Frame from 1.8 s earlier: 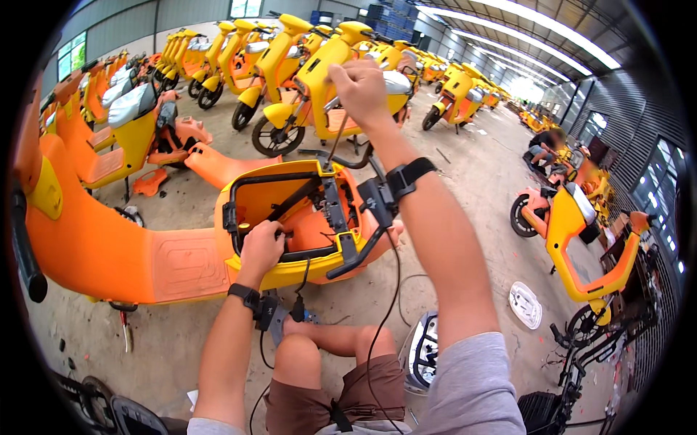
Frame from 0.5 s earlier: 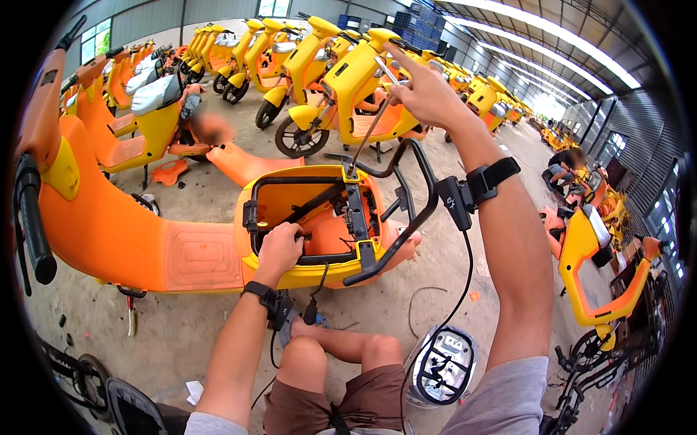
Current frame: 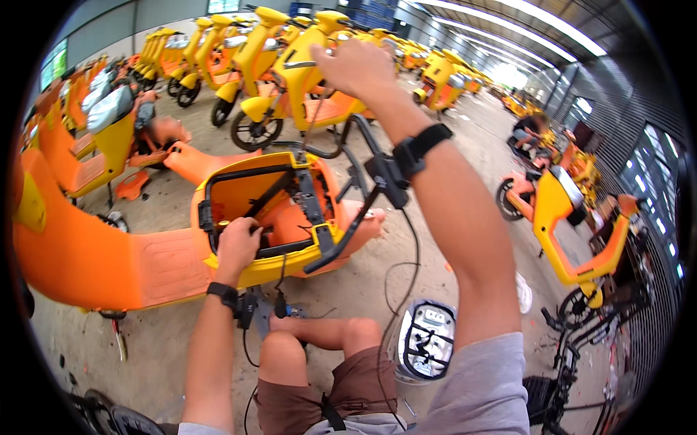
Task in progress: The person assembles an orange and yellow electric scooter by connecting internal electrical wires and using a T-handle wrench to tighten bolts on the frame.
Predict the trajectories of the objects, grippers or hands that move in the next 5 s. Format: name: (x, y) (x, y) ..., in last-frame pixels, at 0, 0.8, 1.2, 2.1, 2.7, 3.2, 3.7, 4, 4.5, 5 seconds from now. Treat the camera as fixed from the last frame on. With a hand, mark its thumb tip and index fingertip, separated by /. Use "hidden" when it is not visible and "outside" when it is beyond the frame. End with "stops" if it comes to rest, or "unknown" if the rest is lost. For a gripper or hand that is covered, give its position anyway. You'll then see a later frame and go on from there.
metal T-handle socket wrench: (320, 103) (319, 103) (330, 105) (320, 90) (331, 105) (335, 121) (546, 251) (428, 312) (390, 344) (399, 334)
left hand: (260, 229)/(257, 226) (261, 229)/(258, 227) (260, 229)/(256, 227) (263, 229)/(259, 227) (262, 229)/(259, 227) (260, 229)/(258, 227) (254, 227)/(251, 221) (249, 226)/(247, 220) (261, 189)/(253, 196) (290, 160)/(288, 151)
right hand: (321, 58)/(338, 65) (334, 63)/(337, 66) (334, 68)/(319, 46) (338, 62)/(336, 55) (321, 65)/(325, 63) (326, 80)/(312, 58) (534, 195)/(532, 184) (453, 293)/(454, 288) (383, 324)/(387, 326) (396, 322)/(401, 324)

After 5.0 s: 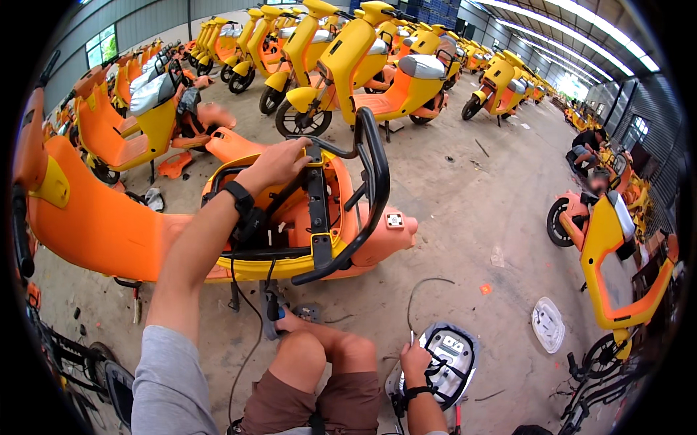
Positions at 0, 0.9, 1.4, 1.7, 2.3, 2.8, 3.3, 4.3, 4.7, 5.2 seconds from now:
metal T-handle socket wrench: (407, 357) (412, 359) (413, 357) (408, 351) (396, 345) (398, 346) (401, 348) (412, 351) (409, 349) (408, 348)
right hand: (407, 343)/(412, 347) (423, 345)/(426, 350) (416, 340)/(419, 344) (409, 335)/(412, 338) (396, 328)/(399, 333) (398, 330)/(402, 334) (401, 332)/(405, 336) (415, 335)/(420, 339) (411, 333)/(416, 338) (409, 333)/(415, 337)

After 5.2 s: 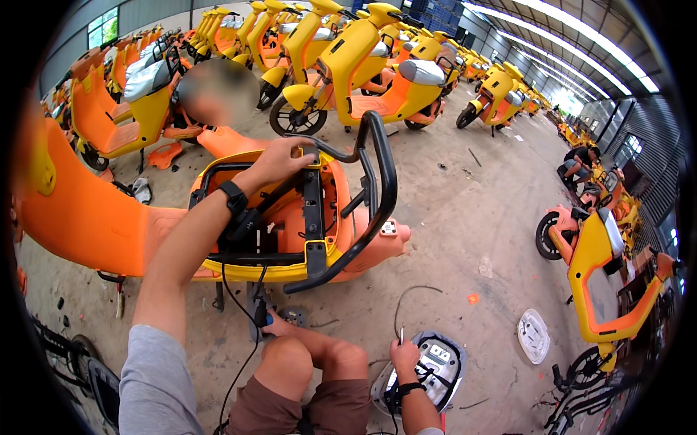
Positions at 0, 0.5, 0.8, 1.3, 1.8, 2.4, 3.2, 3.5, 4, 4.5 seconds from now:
metal T-handle socket wrench: (395, 356) (398, 357) (398, 358) (399, 360) (393, 356) (384, 354) (364, 344) stops
small dark bolt: (308, 151) hidden hidden hidden hidden hidden (320, 318) (317, 317) hidden hidden
left hand: (313, 158)/(309, 152) (314, 161)/(308, 156) (313, 161)/(306, 156) (306, 151)/(300, 149) (282, 139)/(272, 150) (301, 356)/(310, 351) (313, 309)/(322, 309) (312, 307)/(322, 310) (323, 320)/(323, 319) (315, 314)/(317, 313)
right hand: (397, 341)/(402, 345) (401, 342)/(405, 347) (402, 343)/(407, 347) (404, 344)/(408, 349) (396, 340)/(400, 345) (383, 337)/(386, 341) (359, 334)/(365, 338) stops

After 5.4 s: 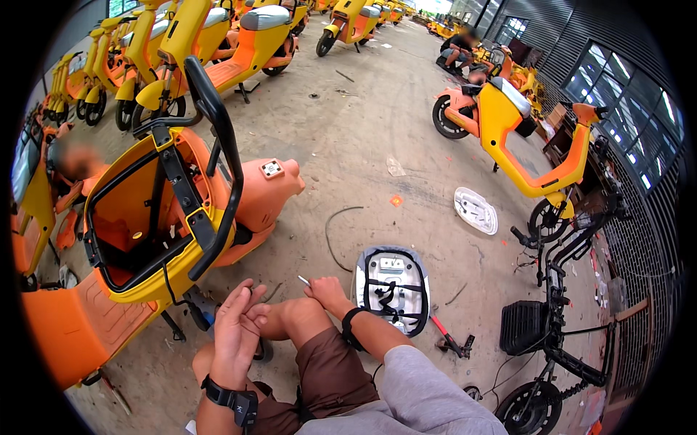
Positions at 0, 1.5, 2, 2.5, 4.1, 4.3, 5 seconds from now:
metal T-handle socket wrench: (317, 294) (317, 293) (318, 293) (328, 294) (441, 360) stops
small dark bolt: (251, 290) hidden hidden hidden (317, 303) hidden hidden
left hand: (240, 290)/(248, 282) (250, 300)/(263, 296) (254, 299)/(265, 297) (274, 294)/(285, 285) (323, 293)/(330, 289) (334, 313)/(341, 313) (349, 343)/(352, 343)
right hand: (306, 286)/(314, 288) (305, 285)/(314, 288) (306, 285)/(315, 288) (310, 287)/(318, 285) (446, 346)/(447, 343) (444, 338)/(445, 336) (449, 339)/(448, 338)

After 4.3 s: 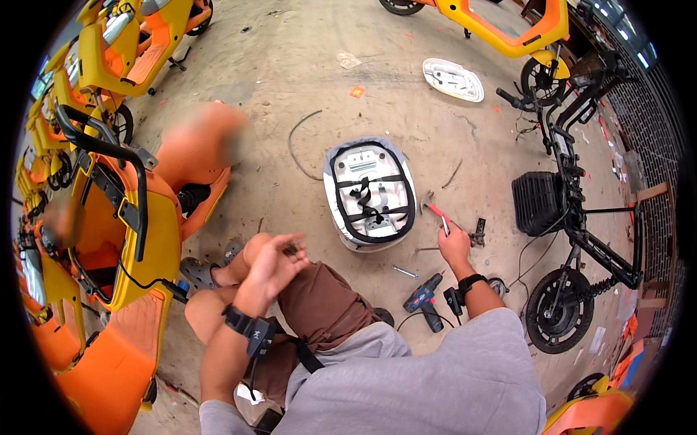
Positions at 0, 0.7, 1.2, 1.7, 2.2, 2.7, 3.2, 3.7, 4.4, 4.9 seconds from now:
metal T-handle socket wrench: (443, 248) (449, 250) (453, 251) (459, 241) (443, 235) (437, 234) (443, 235) (442, 240) (441, 238) (448, 239)
left hand: (291, 235)/(301, 233) (349, 255)/(353, 254) (342, 245)/(362, 250) (348, 237)/(364, 239) (185, 197)/(190, 184) (130, 191)/(122, 193) (123, 193)/(122, 193) (125, 194)/(122, 190) (121, 197)/(119, 192) (114, 234)/(115, 226)
right hand: (443, 229)/(444, 227) (449, 229)/(449, 228) (456, 231)/(454, 232) (455, 224)/(457, 226) (438, 215)/(442, 214) (428, 217)/(429, 210) (441, 217)/(445, 218) (438, 220)/(442, 220) (439, 220)/(443, 214) (448, 221)/(453, 221)

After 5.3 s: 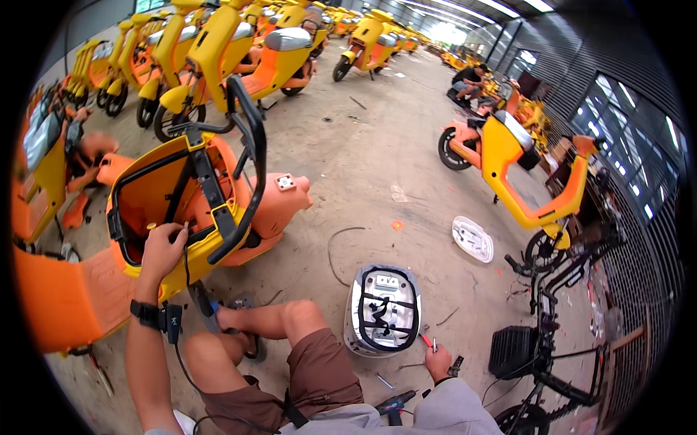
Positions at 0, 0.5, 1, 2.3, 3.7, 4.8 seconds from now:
metal T-handle socket wrench: (427, 363) (424, 362) (426, 362) (424, 341) (430, 387) (414, 385)
right hand: (431, 348)/(433, 349) (427, 347)/(430, 349) (427, 345)/(431, 349) (430, 327)/(432, 320) (432, 374)/(434, 384) (419, 369)/(420, 374)

